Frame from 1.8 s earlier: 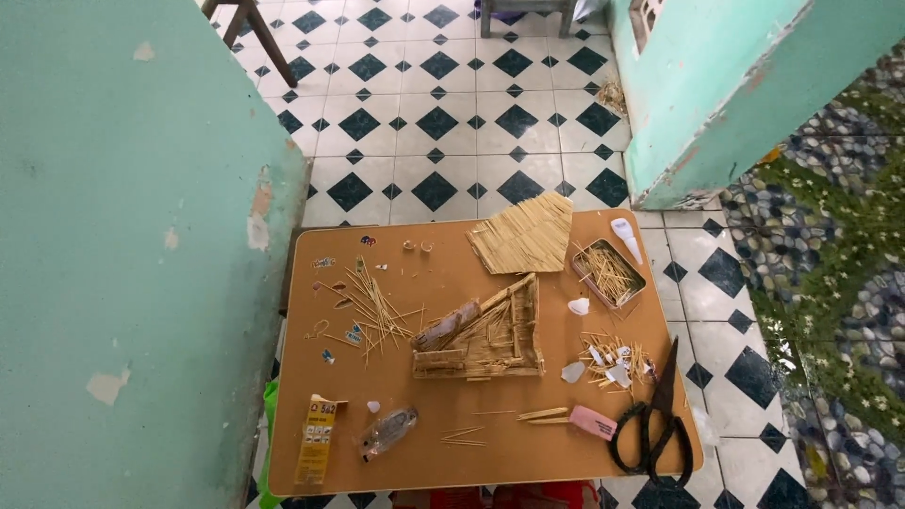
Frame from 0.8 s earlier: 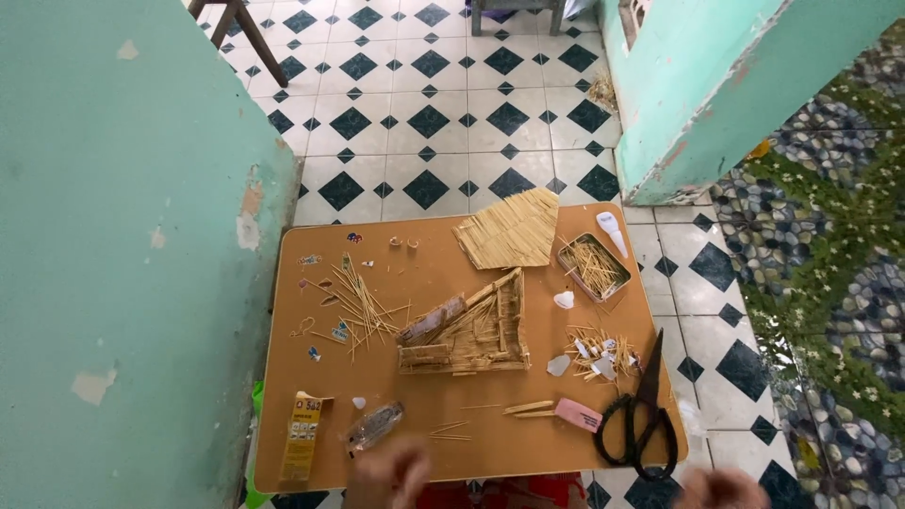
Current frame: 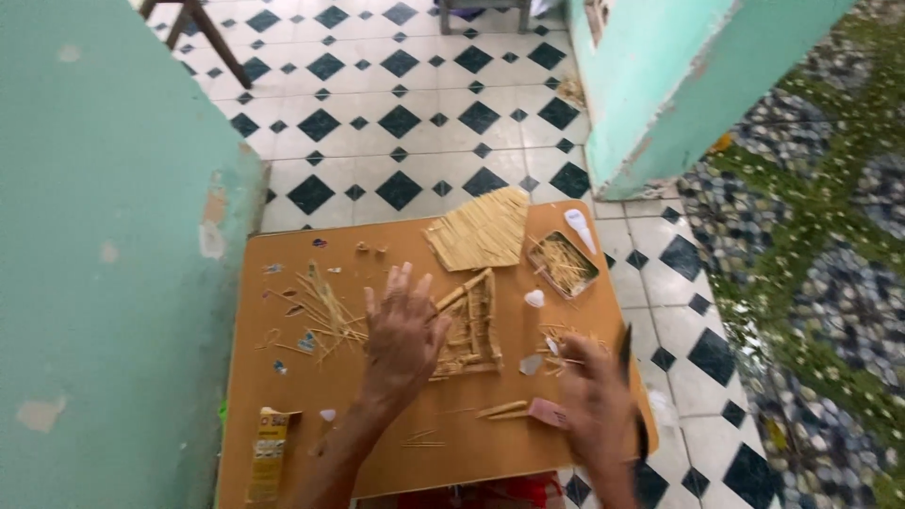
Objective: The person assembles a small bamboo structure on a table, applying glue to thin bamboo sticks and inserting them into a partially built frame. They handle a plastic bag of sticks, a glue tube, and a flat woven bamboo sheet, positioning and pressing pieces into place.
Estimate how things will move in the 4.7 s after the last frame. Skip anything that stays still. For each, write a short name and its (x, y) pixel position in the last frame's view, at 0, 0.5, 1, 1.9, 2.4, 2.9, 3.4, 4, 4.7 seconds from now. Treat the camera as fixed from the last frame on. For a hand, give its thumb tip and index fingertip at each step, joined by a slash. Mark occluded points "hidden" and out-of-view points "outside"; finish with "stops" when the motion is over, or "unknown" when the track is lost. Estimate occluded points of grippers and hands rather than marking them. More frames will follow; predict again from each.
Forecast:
clear plastic bag of scraps: (662, 407) (662, 407) (667, 415) (732, 412) (813, 469) (653, 426) (665, 434) (657, 447) (653, 413)
right hand: (534, 395)/(569, 340) (670, 454)/(682, 442) (642, 418)/(676, 417) (777, 438)/(775, 415) outside/(894, 438) outside/(767, 492) outside/(745, 462) (673, 473)/(667, 435) (705, 400)/(699, 365)

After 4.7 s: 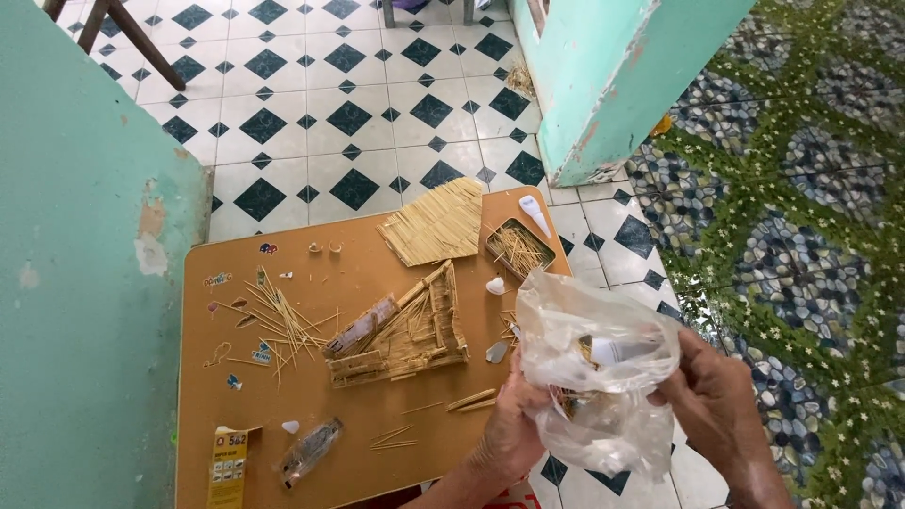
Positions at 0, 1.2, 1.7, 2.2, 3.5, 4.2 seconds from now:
clear plastic bag of scraps: (597, 375) (589, 382) (578, 388) (590, 384) (629, 407) (633, 357)
left hand: (546, 398)/(537, 331) (529, 380)/(556, 353) (543, 410)/(549, 356) (556, 399)/(550, 351) (485, 411)/(502, 396) (468, 417)/(483, 407)
right hand: (652, 361)/(646, 329) (640, 455)/(617, 437) unknown

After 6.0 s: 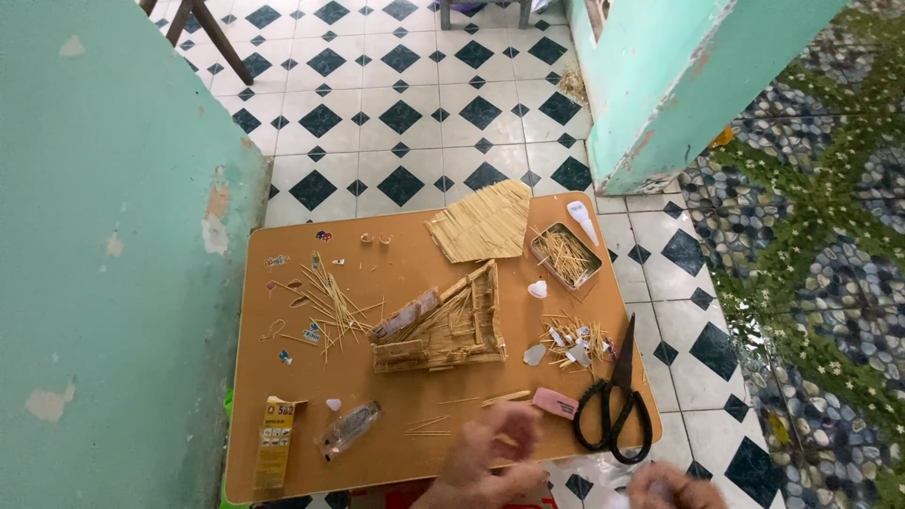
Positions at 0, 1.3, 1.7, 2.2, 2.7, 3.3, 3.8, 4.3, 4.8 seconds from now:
clear plastic bag of scraps: (601, 479) (590, 449) stops
white paper piece: hidden (514, 379) (513, 371) (498, 368) (515, 376) (513, 353) (529, 355) stops
small white paper scrap: hidden hidden hidden hidden (544, 359) (701, 402) (611, 342) (573, 314) (573, 313)
left hand: (543, 470)/(543, 425) (490, 366)/(501, 373) (492, 360)/(501, 367) (513, 386)/(504, 360) (503, 389)/(511, 369) (490, 361)/(496, 339) (502, 354)/(511, 346) (495, 365)/(509, 365) (507, 370)/(508, 346)
right hand: (670, 482)/(637, 488) (543, 363)/(540, 361) (512, 392)/(526, 355) (516, 387)/(519, 369) (558, 351)/(546, 359) (707, 414)/(709, 405) (615, 352)/(617, 336) (593, 321)/(586, 318) (553, 348)/(547, 341)

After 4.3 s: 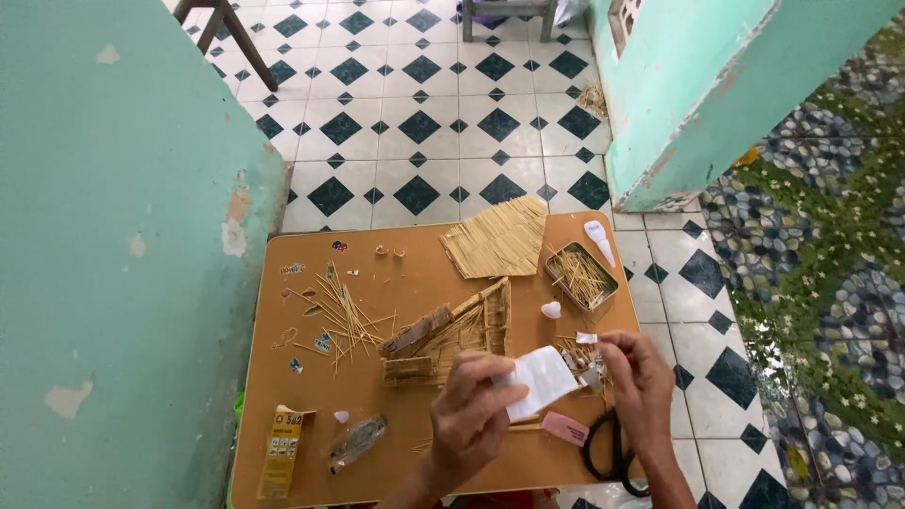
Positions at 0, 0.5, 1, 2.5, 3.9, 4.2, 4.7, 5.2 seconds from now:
white paper piece: (539, 382) (538, 372) (534, 379) (529, 407) (471, 411) (522, 425) (503, 381) (465, 276)
left hand: (506, 390)/(520, 392) (518, 395)/(519, 369) (505, 378)/(510, 380) (514, 384)/(515, 393) (447, 404)/(453, 404) (505, 416)/(507, 412) (477, 376)/(481, 376) (446, 278)/(443, 279)
right hand: (607, 347)/(601, 343) (565, 373)/(559, 365) (561, 378)/(567, 380) (538, 389)/(543, 390) (525, 436)/(524, 417) (559, 418)/(558, 393) (526, 368)/(522, 369) (483, 265)/(483, 264)

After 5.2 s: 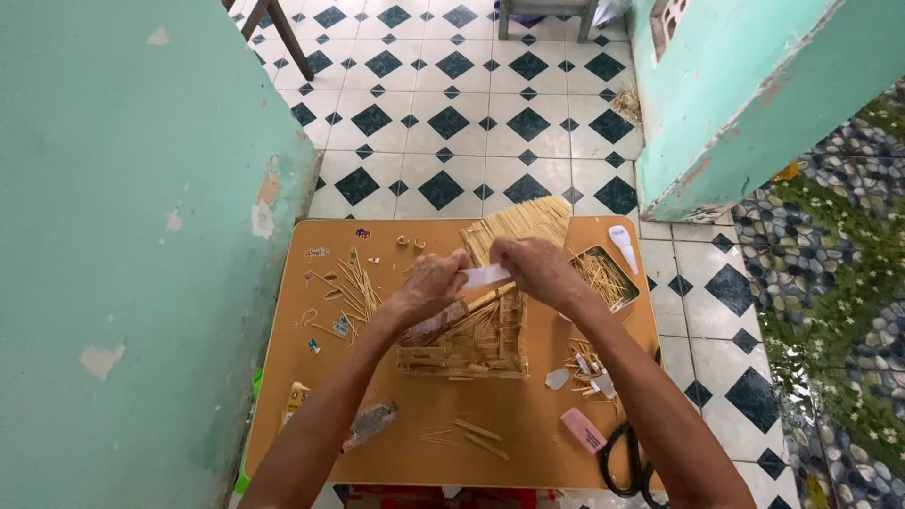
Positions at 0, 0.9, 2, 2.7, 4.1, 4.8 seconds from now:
white paper piece: (484, 274) (485, 292) (517, 414) (508, 400) stops
partly built bamboo frame: (470, 339) (470, 339) (470, 339) (470, 339) (479, 332) (480, 313)
left hand: (465, 276)/(462, 276) (475, 287)/(466, 300) (488, 426)/(487, 412) (433, 377)/(405, 318) (440, 371)/(422, 302) (441, 343)/(419, 268)
right hand: (502, 265)/(503, 263) (504, 280)/(499, 276) (540, 412)/(541, 414) (510, 382)/(536, 338) (542, 198)/(565, 180) (551, 194)/(571, 169)

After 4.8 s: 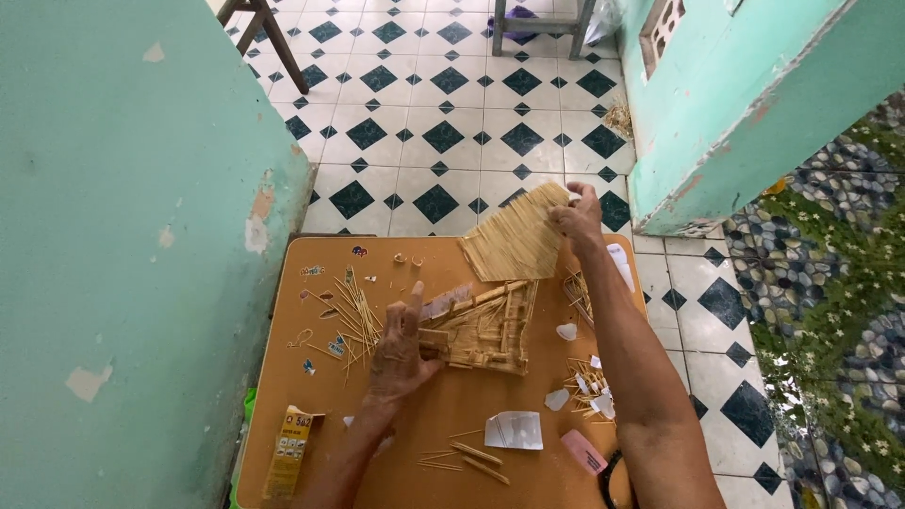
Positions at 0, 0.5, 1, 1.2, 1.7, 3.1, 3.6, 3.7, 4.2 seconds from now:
flat woven bamboo sheet: (518, 238) (525, 221) (507, 197) (483, 204) (450, 245) (286, 245) (337, 233) (338, 231) (337, 239)
bunch of long thin bamboo sticks: (356, 317) (356, 317) (356, 317) (356, 317) (356, 317) (331, 328) (353, 335) (354, 334) (365, 338)
left hand: (439, 360)/(417, 285) (445, 358)/(422, 279) (454, 346)/(406, 263) (454, 263)/(401, 202) (448, 260)/(433, 267) (267, 256)/(275, 249) (317, 240)/(325, 239) (317, 236)/(324, 236) (317, 240)/(329, 245)
right hand: (549, 210)/(568, 185) (558, 193)/(569, 164) (506, 185)/(503, 144) (486, 184)/(480, 138) (453, 201)/(449, 163) (326, 294)/(329, 278) (346, 354)/(343, 334) (353, 364)/(345, 352) (407, 276)/(395, 265)

